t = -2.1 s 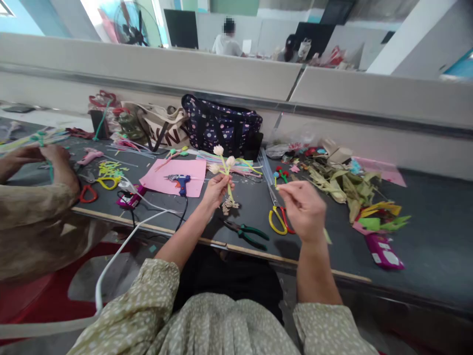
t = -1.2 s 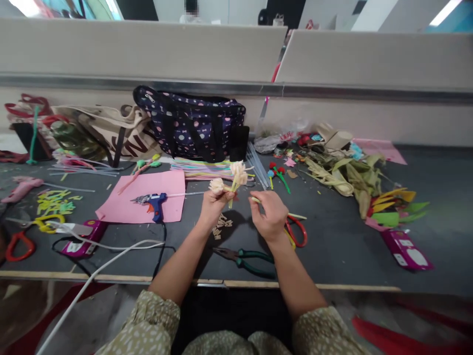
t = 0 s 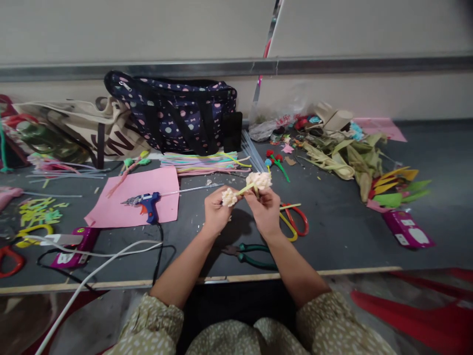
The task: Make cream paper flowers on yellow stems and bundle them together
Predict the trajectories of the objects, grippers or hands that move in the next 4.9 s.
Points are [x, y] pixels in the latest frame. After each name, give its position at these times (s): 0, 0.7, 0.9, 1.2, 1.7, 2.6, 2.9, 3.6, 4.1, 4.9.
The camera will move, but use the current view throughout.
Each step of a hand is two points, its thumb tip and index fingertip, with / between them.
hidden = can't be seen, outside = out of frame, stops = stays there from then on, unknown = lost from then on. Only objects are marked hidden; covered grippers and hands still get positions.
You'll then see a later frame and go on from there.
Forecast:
cream paper flower on yellow stem: [255, 181] [238, 169] [240, 168] [240, 171] [233, 162] [247, 167] [254, 167] [258, 168] [259, 170] [243, 164]
cream paper flower on yellow stem: [230, 198] [225, 185] [222, 187] [221, 189] [216, 180] [227, 183] [231, 186] [237, 187] [235, 186] [223, 179]
cream paper flower on yellow stem: [265, 180] [250, 181] [251, 182] [250, 181] [242, 173] [249, 176] [250, 176] [250, 179] [250, 179] [243, 175]
long yellow pipe cleaner: [285, 206] [284, 206] [282, 206] [279, 205] [283, 204] [289, 204] [288, 204] [289, 204] [290, 205] [284, 176]
left hand: [240, 197]/[241, 199] [240, 195]/[240, 201] [241, 194]/[240, 197] [240, 195]/[239, 197] [232, 189]/[232, 192] [240, 192]/[240, 196] [240, 195]/[240, 196] [237, 193]/[240, 195] [237, 193]/[238, 195] [233, 188]/[231, 191]
right hand: [246, 191]/[251, 200] [243, 192]/[243, 193] [242, 191]/[243, 194] [241, 191]/[242, 193] [245, 191]/[242, 184] [249, 194]/[244, 190] [248, 196]/[241, 190] [249, 195]/[242, 191] [248, 192]/[242, 189] [239, 194]/[237, 195]

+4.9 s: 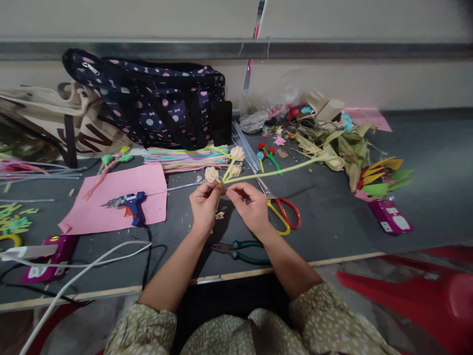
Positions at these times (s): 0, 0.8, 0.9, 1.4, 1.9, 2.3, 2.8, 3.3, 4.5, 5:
cream paper flower on yellow stem: [234, 160] [242, 164] [242, 164] [249, 168] [259, 179] [249, 171] [245, 170] stops
cream paper flower on yellow stem: [213, 177] [219, 177] [219, 178] [224, 178] [231, 185] [225, 182] stops
cream paper flower on yellow stem: [234, 172] [241, 177] [242, 177] [248, 187] [255, 197] [248, 191] [246, 189] stops
long yellow pipe cleaner: [277, 172] [304, 171] [300, 179] [308, 157] [279, 167] [267, 169] [267, 166] [266, 168] [270, 160] [273, 151]
left hand: [223, 185]/[222, 189] [229, 188]/[226, 192] [230, 188]/[227, 192] [234, 191]/[231, 194] [240, 200]/[237, 201] [234, 195]/[233, 199] stops
right hand: [230, 193]/[229, 193] [243, 182]/[245, 181] [245, 181]/[245, 181] [250, 179]/[252, 178] [257, 184]/[260, 178] [249, 180]/[251, 179] [240, 188]/[242, 185] [239, 188]/[244, 186] [238, 188]/[242, 184] [238, 188]/[241, 184]

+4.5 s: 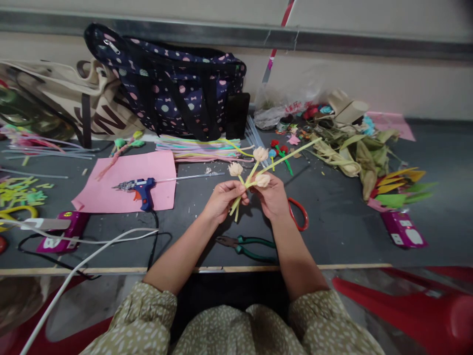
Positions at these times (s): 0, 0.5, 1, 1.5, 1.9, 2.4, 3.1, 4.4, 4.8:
cream paper flower on yellow stem: [257, 162] [259, 165] [291, 160] [276, 163] [268, 166] [239, 180] [236, 185] [239, 186] [241, 190]
cream paper flower on yellow stem: [238, 174] [240, 175] [239, 179] [239, 180] [248, 192] [246, 207] stops
cream paper flower on yellow stem: [261, 180] [259, 181] [249, 210] stops
long yellow pipe cleaner: [287, 157] [292, 148] [323, 160] [308, 147] [298, 148] [261, 147] [293, 169] [300, 183] [278, 178]
left hand: [246, 187]/[243, 192] [248, 189]/[245, 192] [246, 185]/[244, 188] [249, 190]/[244, 185] [248, 197]/[250, 196] [235, 178]/[236, 176] [238, 180]/[236, 184] [242, 183]/[240, 186] [243, 188]/[242, 189]
right hand: [250, 183]/[254, 179] [250, 182]/[253, 179] [287, 164]/[284, 169] [274, 168]/[273, 173] [265, 171]/[267, 176] [241, 187]/[241, 188] [250, 179]/[252, 179] [249, 179]/[253, 180] [246, 181]/[252, 182]

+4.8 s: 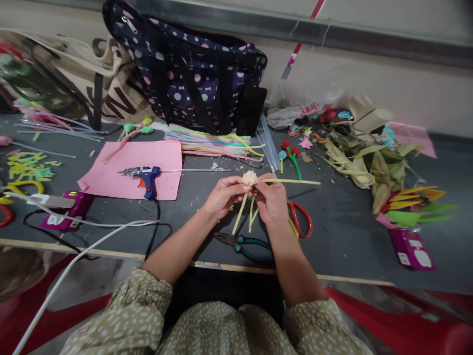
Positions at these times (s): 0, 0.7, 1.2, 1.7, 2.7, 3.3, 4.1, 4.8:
cream paper flower on yellow stem: [248, 189] [246, 183] [251, 177] [246, 176] [244, 183] [252, 178] [244, 184] [248, 179]
long yellow pipe cleaner: [288, 181] [315, 193] [314, 200] [311, 216] [303, 207] [315, 222] [302, 202] [311, 241]
left hand: [250, 187]/[248, 188] [250, 182]/[246, 183] [251, 183]/[248, 182] [242, 178]/[242, 180] [246, 183]/[246, 183] [251, 182]/[247, 179] [244, 183]/[244, 184] [244, 182]/[245, 186]

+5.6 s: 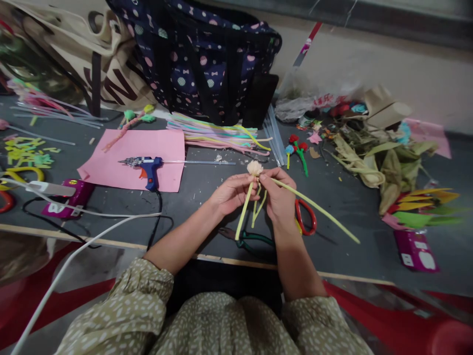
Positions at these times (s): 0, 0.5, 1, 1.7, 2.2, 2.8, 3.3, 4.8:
long yellow pipe cleaner: [314, 205] [315, 257] [323, 212] [329, 251] [306, 260] [321, 245] [295, 247] [341, 226]
right hand: [262, 176]/[265, 179] [259, 181]/[260, 183] [260, 177]/[264, 180] [259, 180]/[261, 182] [255, 182]/[255, 184] [259, 177]/[261, 178] [255, 181]/[252, 183] [258, 176]/[259, 178]

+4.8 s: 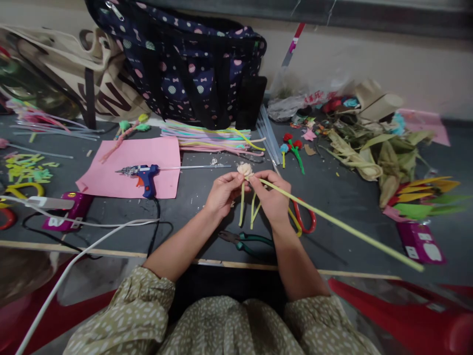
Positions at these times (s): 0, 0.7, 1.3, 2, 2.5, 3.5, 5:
long yellow pipe cleaner: [336, 223] [327, 258] [343, 206] [340, 236] [340, 200] [344, 213] [345, 233]

